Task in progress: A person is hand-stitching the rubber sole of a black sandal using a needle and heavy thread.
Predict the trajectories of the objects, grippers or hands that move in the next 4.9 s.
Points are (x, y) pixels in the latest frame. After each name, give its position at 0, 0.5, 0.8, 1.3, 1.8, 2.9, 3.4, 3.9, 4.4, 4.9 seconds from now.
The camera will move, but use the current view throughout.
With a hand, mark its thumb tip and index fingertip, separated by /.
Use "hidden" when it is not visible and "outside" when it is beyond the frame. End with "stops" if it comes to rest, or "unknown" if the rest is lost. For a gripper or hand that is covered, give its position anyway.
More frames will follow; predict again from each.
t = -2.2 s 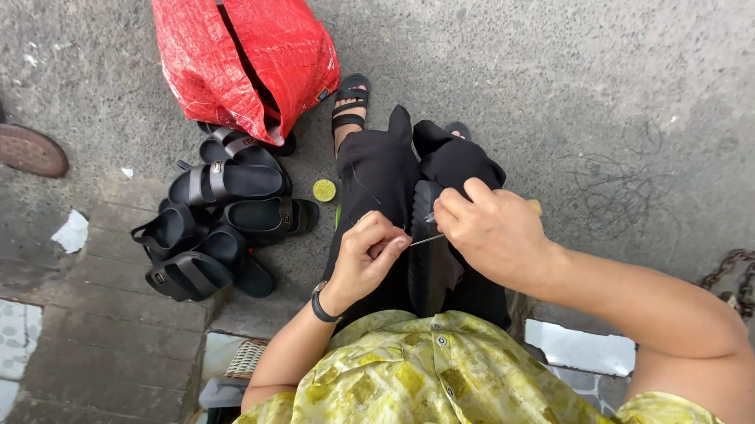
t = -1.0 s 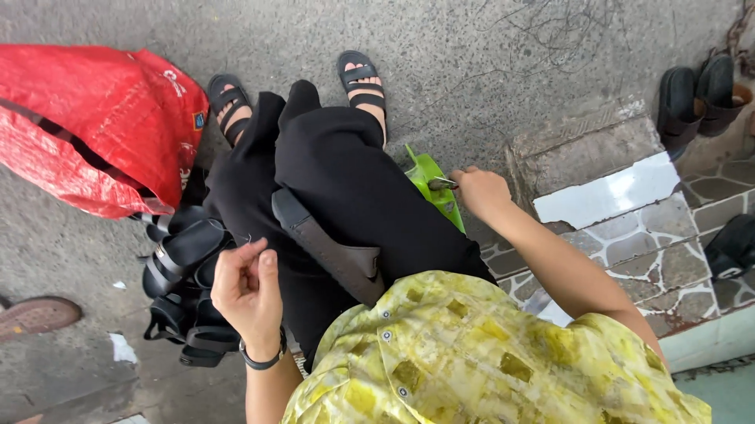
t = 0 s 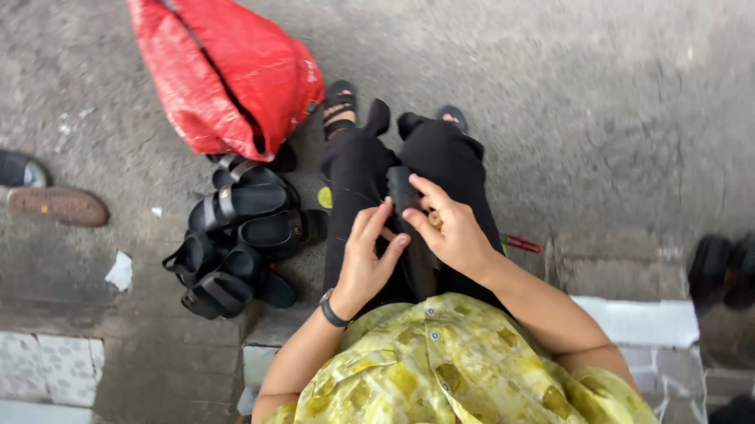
black sandal with ridged rubber sole: (409, 230) (404, 241) (411, 232) (411, 246) (416, 237) stops
wooden-handled stitching awl: (434, 219) hidden hidden hidden (456, 297) (435, 311) (428, 352) (432, 353) (426, 329) (440, 316)
heavy black thread: hidden hidden hidden hidden (349, 277) (344, 273) (323, 323) (432, 320) (322, 298) (340, 297)
left hand: (404, 235)/(389, 199) (394, 306)/(385, 247) (416, 315)/(402, 285) (432, 323)/(395, 264) (428, 327)/(402, 256) (430, 331)/(411, 265) (376, 374)/(410, 338) (402, 367)/(403, 361) (395, 338)/(406, 333) (403, 316)/(403, 296)
right hand: (407, 216)/(412, 179) (420, 286)/(420, 235) (447, 253)/(436, 226) (421, 270)/(413, 244) (457, 307)/(443, 283) (438, 315)/(428, 300) (419, 342)/(409, 305) (453, 300)/(449, 300) (425, 316)/(420, 305) (445, 319)/(429, 302)

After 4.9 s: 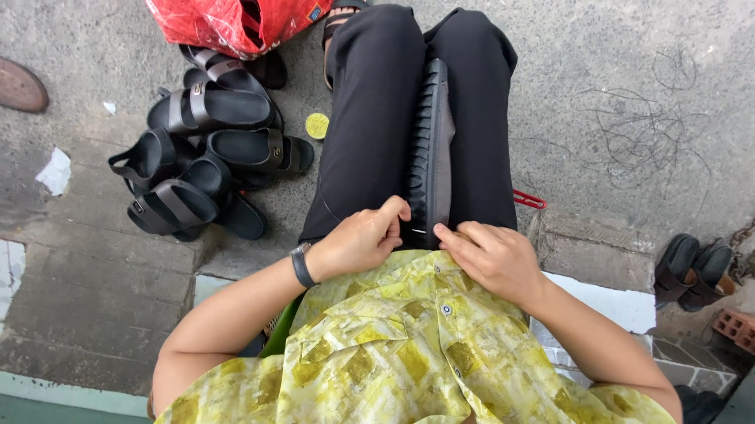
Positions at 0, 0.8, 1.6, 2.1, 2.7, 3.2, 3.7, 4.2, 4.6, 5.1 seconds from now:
wooden-handled stitching awl: (454, 237) hidden (500, 216) (484, 223) (466, 232) (440, 229) (441, 232) (480, 241) (485, 243) (493, 260)
heavy black thread: (330, 212) (444, 224) (407, 229) (478, 210) (478, 210) (478, 210) (326, 232) (348, 220) (349, 215) (350, 224)
left hand: (399, 244)/(404, 221) (193, 150)/(225, 157) (383, 210)/(387, 188) (434, 247)/(427, 186) (429, 247)/(424, 188) (430, 245)/(424, 190) (412, 225)/(414, 215) (436, 233)/(444, 221) (440, 237)/(433, 238) (453, 264)/(441, 261)
right hand: (451, 249)/(437, 227) (731, 169)/(745, 130) (507, 237)/(485, 209) (528, 198)/(528, 156) (472, 239)/(437, 221) (438, 239)/(436, 221) (439, 240)/(442, 218) (493, 258)/(464, 232) (466, 247)/(461, 244) (449, 263)/(444, 256)

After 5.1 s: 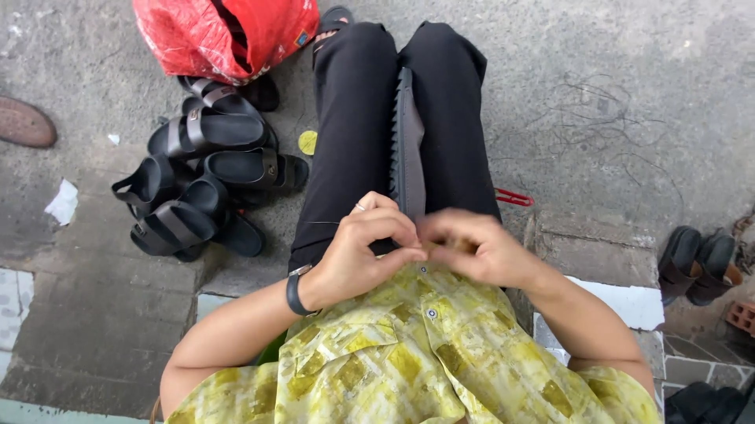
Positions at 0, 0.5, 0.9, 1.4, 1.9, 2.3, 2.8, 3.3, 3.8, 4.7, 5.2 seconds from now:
wooden-handled stitching awl: (460, 245) (718, 204) (470, 256) (479, 233) (449, 221) (448, 221) (449, 220) (430, 233) (441, 239) (426, 224) (460, 248)
heavy black thread: (330, 223) (461, 221) (318, 229) (390, 215) (354, 206) (329, 199) (329, 199) (329, 199) (329, 199) (316, 237) (328, 224)
left hand: (427, 254)/(415, 251) (412, 243)/(397, 189) (398, 238)/(377, 242) (391, 156)/(409, 177) (390, 195)/(384, 146) (408, 232)/(396, 166) (407, 233)/(395, 165) (405, 244)/(395, 178) (409, 246)/(402, 189) (392, 229)/(390, 209) (413, 233)/(417, 235)
right hand: (424, 254)/(419, 248) (712, 188)/(684, 207) (450, 254)/(440, 250) (463, 235)/(440, 228) (451, 228)/(425, 212) (448, 230)/(418, 210) (451, 231)/(416, 210) (426, 242)/(416, 232) (441, 241)/(424, 227) (423, 233)/(416, 213) (461, 251)/(440, 241)

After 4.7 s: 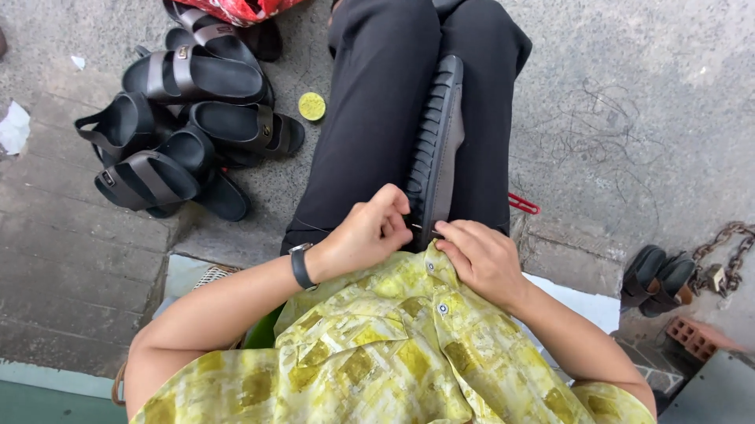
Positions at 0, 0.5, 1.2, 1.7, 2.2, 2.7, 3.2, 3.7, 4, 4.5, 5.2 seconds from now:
wooden-handled stitching awl: (446, 234) (481, 267) hidden hidden (469, 228) (443, 220) (445, 219) (462, 229) (471, 233) (487, 240) (473, 215)
heavy black thread: (319, 226) (336, 216) (324, 220) (400, 174) (341, 164) (341, 164) (328, 197) (339, 204) (462, 218) (319, 180) (346, 140)
left hand: (408, 235)/(409, 213) (437, 247)/(439, 248) (413, 240)/(391, 236) (389, 71)/(395, 118) (423, 238)/(422, 159) (421, 234)/(415, 180) (416, 229)/(414, 207) (430, 236)/(425, 239) (425, 245)/(418, 240) (427, 165)/(436, 191) (421, 228)/(422, 147)
right hand: (440, 242)/(437, 222) (481, 270)/(461, 257) (509, 236)/(488, 205) (459, 232)/(440, 217) (466, 238)/(440, 214) (440, 227)/(437, 215) (449, 231)/(439, 213) (464, 240)/(457, 231) (668, 185)/(650, 189) (467, 242)/(452, 235) (469, 226)/(443, 202)

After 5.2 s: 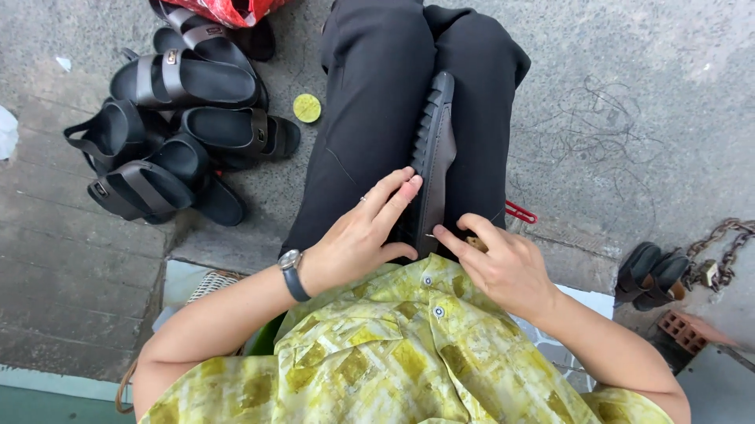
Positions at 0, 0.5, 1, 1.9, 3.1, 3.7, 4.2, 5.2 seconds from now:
wooden-handled stitching awl: (470, 243) (441, 237) (445, 241) (468, 244) (522, 250) (495, 251) (476, 251) (444, 226)
heavy black thread: (342, 167) (342, 167) (312, 213) (335, 199) (332, 224) (472, 233) hidden hidden
left hand: (417, 256)/(418, 179) (423, 256)/(425, 181) (411, 244)/(416, 230) (416, 250)/(416, 204) (436, 250)/(443, 226) (427, 265)/(420, 244) (420, 147)/(429, 186) (423, 243)/(427, 170)
right hand: (466, 252)/(440, 229) (445, 246)/(433, 231) (437, 249)/(440, 231) (465, 253)/(441, 232) (510, 261)/(478, 237) (642, 204)/(645, 187) (458, 255)/(448, 251) (445, 237)/(435, 219)

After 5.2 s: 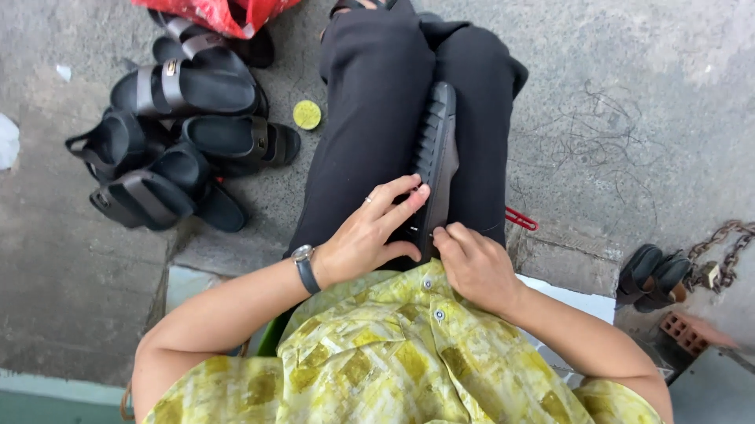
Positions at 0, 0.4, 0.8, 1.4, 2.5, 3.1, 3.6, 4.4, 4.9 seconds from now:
wooden-handled stitching awl: (444, 237) (452, 249) (443, 239) (470, 248) (465, 260) (484, 271) (475, 237) (447, 232) (488, 237)
heavy black thread: hidden hidden hidden (327, 220) (343, 229) (508, 226) (432, 209) (335, 188) (324, 215)
left hand: (423, 256)/(426, 185) (426, 261)/(430, 191) (419, 253)/(415, 210) (415, 250)/(413, 227) (439, 262)/(422, 273) (424, 217)/(441, 228) (390, 178)/(403, 132) (418, 248)/(404, 230) (425, 235)/(426, 215)
right hand: (445, 248)/(434, 230) (459, 253)/(440, 234) (445, 249)/(434, 229) (460, 256)/(446, 236) (480, 256)/(475, 253) (464, 269)/(453, 260) (469, 247)/(445, 224) (444, 242)/(443, 226) (487, 251)/(463, 231)

